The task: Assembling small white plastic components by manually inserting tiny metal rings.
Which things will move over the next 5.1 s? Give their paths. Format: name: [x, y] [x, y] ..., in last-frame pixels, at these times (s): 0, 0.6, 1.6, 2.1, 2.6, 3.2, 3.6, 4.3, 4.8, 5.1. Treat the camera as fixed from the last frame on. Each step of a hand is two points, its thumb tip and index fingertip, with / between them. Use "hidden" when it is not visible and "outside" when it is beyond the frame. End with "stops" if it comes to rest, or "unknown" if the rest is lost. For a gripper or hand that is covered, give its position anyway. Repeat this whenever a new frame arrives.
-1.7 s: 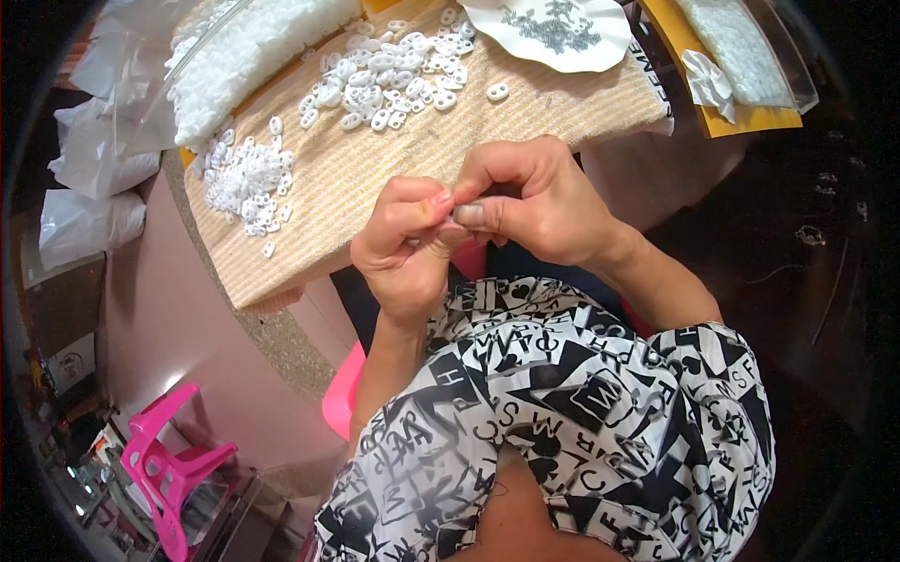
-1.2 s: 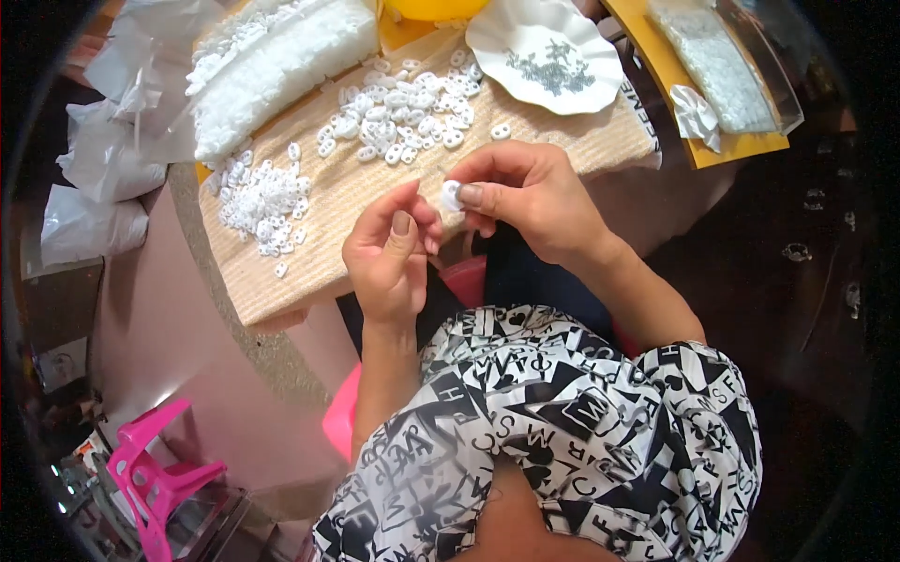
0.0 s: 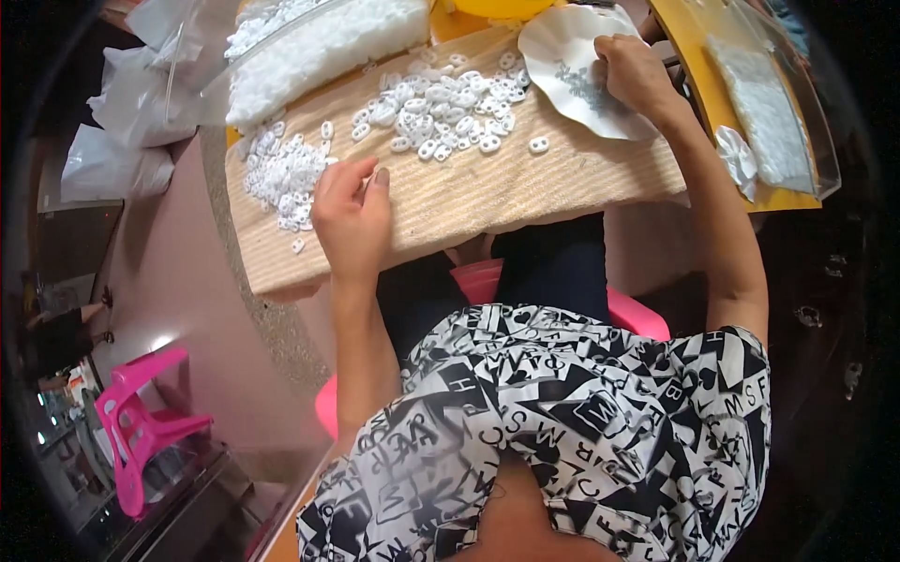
small white two-hole plastic insert: hidden hidden hidden [477, 223] [486, 229] [484, 234] [479, 226] [370, 189] [386, 197] [430, 197]
white oval plastic housing: hidden hidden [430, 159] [430, 159] [430, 159] [430, 159] [430, 159] [424, 153] [458, 156] [518, 167]
tiny metal spring: hidden hidden [503, 185] [494, 208] [492, 219] [490, 231] [483, 222] hidden hidden hidden
left hand: [379, 178]/[375, 163] [399, 157]/[401, 142] [464, 176]/[462, 170] [474, 231]/[469, 211] [482, 238]/[474, 221] [487, 241]/[482, 230] [481, 230]/[476, 222] [369, 197]/[359, 177] [385, 203]/[377, 183] [429, 203]/[422, 183]
right hand: [612, 60]/[608, 58] [610, 64]/[607, 56] [514, 183]/[508, 186] [506, 202]/[496, 211] [503, 213]/[495, 225] [499, 231]/[498, 236] [492, 225]/[488, 222] [445, 151]/[446, 145] [461, 159]/[462, 150] [520, 169]/[507, 149]

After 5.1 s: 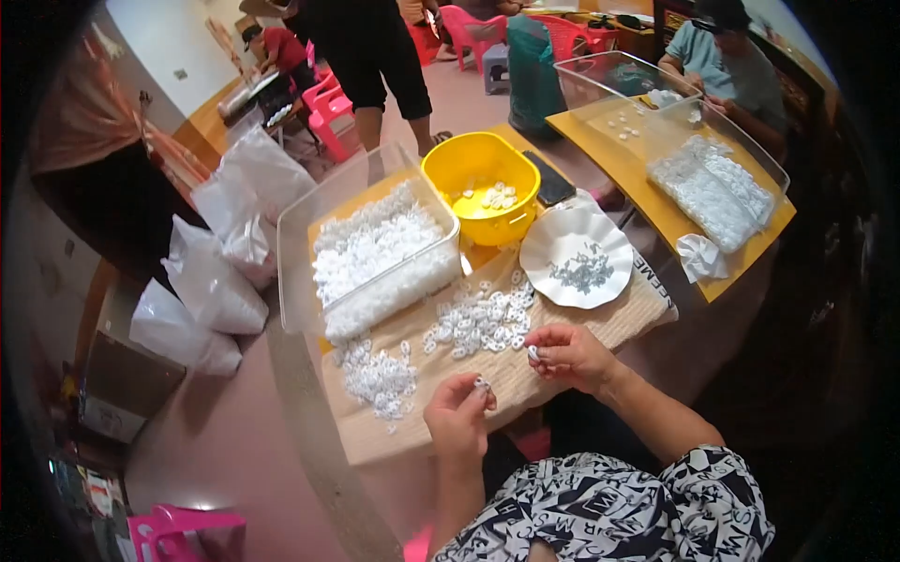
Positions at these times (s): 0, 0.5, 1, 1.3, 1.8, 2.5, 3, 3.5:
small white two-hole plastic insert: [481, 385] [514, 396] [509, 400] [510, 397] [507, 395] [512, 396] [511, 397] [514, 408]
white oval plastic housing: [533, 353] [532, 342] [526, 368] [526, 368] [519, 378] [517, 385] [516, 390] [516, 398]
left hand: [481, 389]/[475, 377] [512, 403]/[509, 387] [505, 407]/[505, 391] [505, 404]/[505, 388] [505, 402]/[503, 386] [509, 403]/[505, 388] [512, 404]/[506, 388] [514, 413]/[507, 388]
right hand: [537, 353]/[526, 342] [545, 343]/[523, 331] [540, 363]/[519, 355] [532, 358]/[521, 368] [526, 379]/[516, 374] [524, 387]/[517, 378] [524, 393]/[520, 388] [525, 402]/[520, 395]

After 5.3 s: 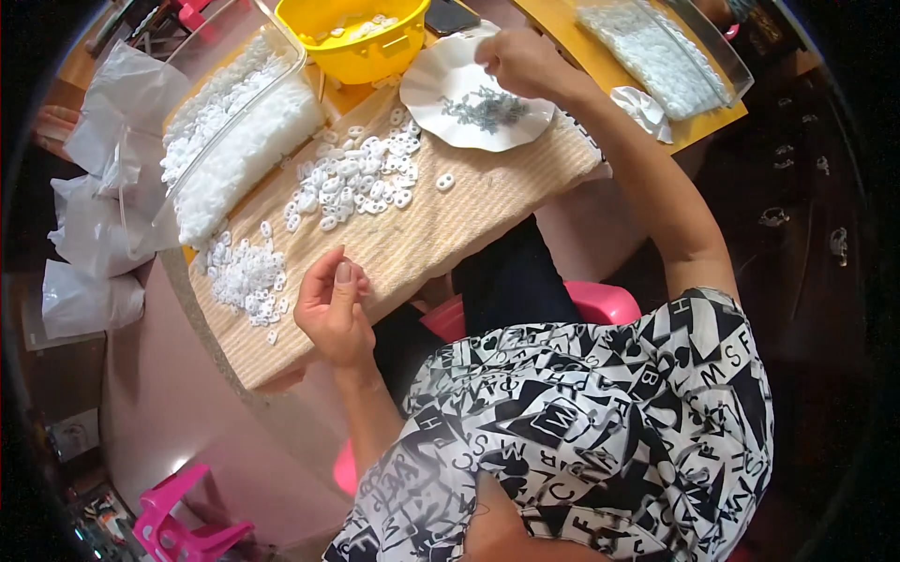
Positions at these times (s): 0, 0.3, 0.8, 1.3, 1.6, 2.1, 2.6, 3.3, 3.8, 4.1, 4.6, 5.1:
small white two-hole plastic insert: hidden hidden hidden hidden hidden hidden [408, 265] [407, 270] [411, 274] [410, 276] [396, 263] [271, 275]
tiny metal spring: hidden hidden hidden hidden hidden hidden [418, 250] [408, 261] [412, 268] [410, 272] [398, 255] hidden
left hand: [342, 268]/[340, 250] [323, 267]/[314, 252] [324, 236]/[319, 221] [333, 245]/[327, 243] [345, 246]/[341, 235] [367, 210]/[366, 201] [404, 270]/[404, 258] [404, 282]/[398, 256] [411, 282]/[403, 265] [406, 282]/[401, 266] [397, 272]/[386, 256] [276, 287]/[260, 273]
right hand: [497, 62]/[487, 56] [486, 81]/[482, 75] [483, 87]/[481, 84] [487, 78]/[489, 85] [499, 77]/[500, 88] [468, 163]/[458, 156] [426, 242]/[417, 240] [419, 257]/[414, 262] [422, 263]/[420, 263] [420, 266]/[420, 269] [417, 248]/[401, 242] [394, 233]/[381, 224]

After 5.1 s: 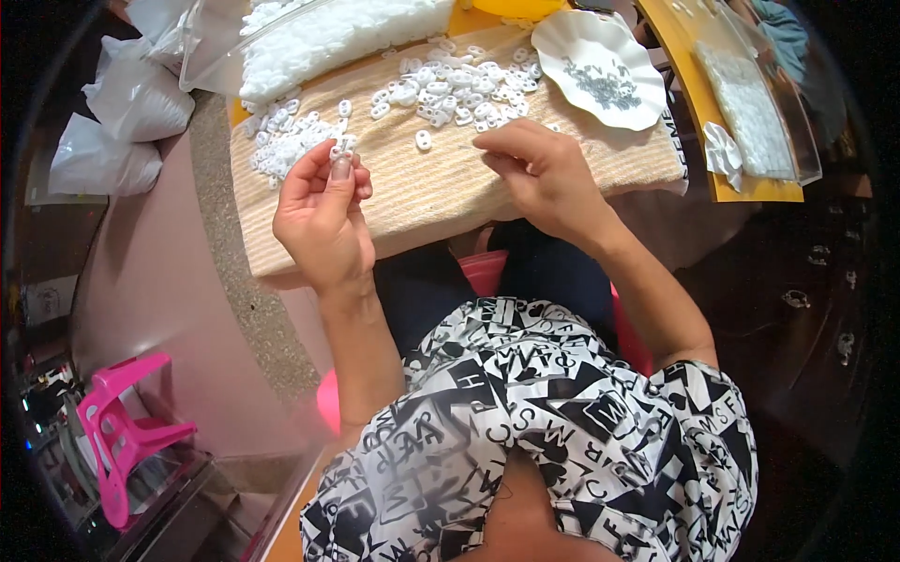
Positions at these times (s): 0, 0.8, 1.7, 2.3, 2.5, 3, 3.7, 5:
small white two-hole plastic insert: [343, 149] [419, 165] [486, 192] [489, 191] [489, 192] [493, 193] [496, 197] [510, 230]
white oval plastic housing: [423, 140] [471, 150] [525, 177] [521, 179] [519, 179] [524, 176] [518, 187] [522, 222]
left hand: [344, 163]/[330, 143] [416, 175]/[413, 152] [483, 201]/[480, 177] [487, 202]/[483, 180] [486, 202]/[484, 180] [490, 203]/[487, 181] [491, 206]/[489, 186] [521, 241]/[511, 203]
right hand: [491, 155]/[481, 141] [481, 163]/[462, 151] [536, 183]/[506, 165] [525, 189]/[514, 166] [524, 190]/[513, 167] [531, 187]/[521, 164] [525, 195]/[511, 173] [527, 224]/[530, 221]

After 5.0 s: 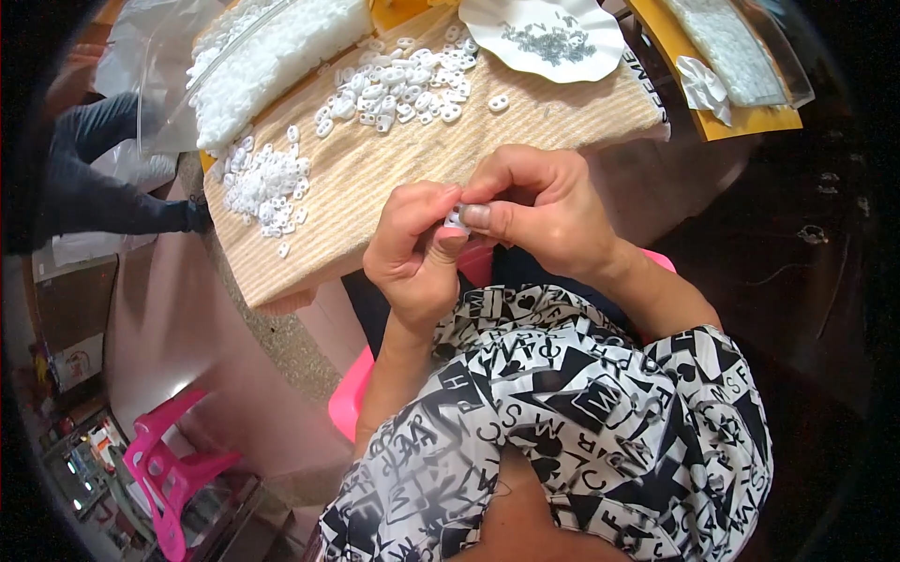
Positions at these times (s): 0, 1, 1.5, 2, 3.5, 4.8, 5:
white oval plastic housing: [458, 214] [454, 4] hidden hidden hidden hidden hidden
small white two-hole plastic insert: hidden hidden hidden hidden [441, 173] [451, 187] [454, 189]
tiny metal spring: hidden hidden hidden hidden [473, 148] [455, 176] [455, 178]
left hand: [466, 232]/[450, 194] [395, 181]/[399, 160] [383, 179]/[376, 162] [364, 187]/[359, 177] [434, 177]/[430, 165] [446, 197]/[441, 179] [452, 196]/[447, 181]
right hand: [470, 213]/[473, 209] [463, 5]/[466, 4] outside [558, 30]/[560, 30] [490, 146]/[478, 151] [472, 166]/[458, 176] [470, 167]/[459, 177]

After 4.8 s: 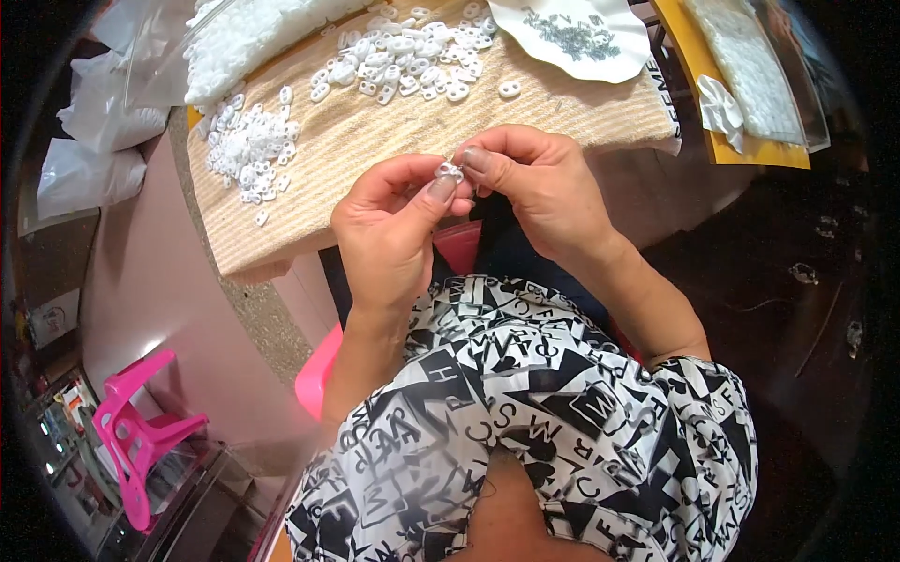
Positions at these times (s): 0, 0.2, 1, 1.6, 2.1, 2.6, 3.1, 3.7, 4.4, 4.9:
small white two-hole plastic insert: [449, 171] [451, 173] [455, 180] [445, 169] [416, 154] [390, 150] [412, 163] [439, 182] stops
white oval plastic housing: hidden hidden hidden hidden hidden hidden [426, 148] [449, 176] [463, 155] [460, 161]
tiny metal spring: [454, 160] [454, 162] [455, 169] [447, 163] [418, 147] hidden hidden hidden hidden hidden
left hand: [441, 181]/[438, 161] [448, 181]/[445, 164] [451, 186]/[448, 171] [445, 175]/[442, 166] [411, 161]/[406, 149] [384, 158]/[376, 145] [401, 170]/[398, 153] [432, 188]/[429, 167] stops
right hand: [475, 152]/[457, 160] [473, 153]/[459, 161] [471, 162]/[460, 172] [455, 164]/[449, 170] [453, 150]/[436, 134] [431, 71]/[447, 63] [442, 136]/[424, 134] [463, 174]/[446, 170] [473, 163]/[454, 141] [473, 167]/[452, 146]

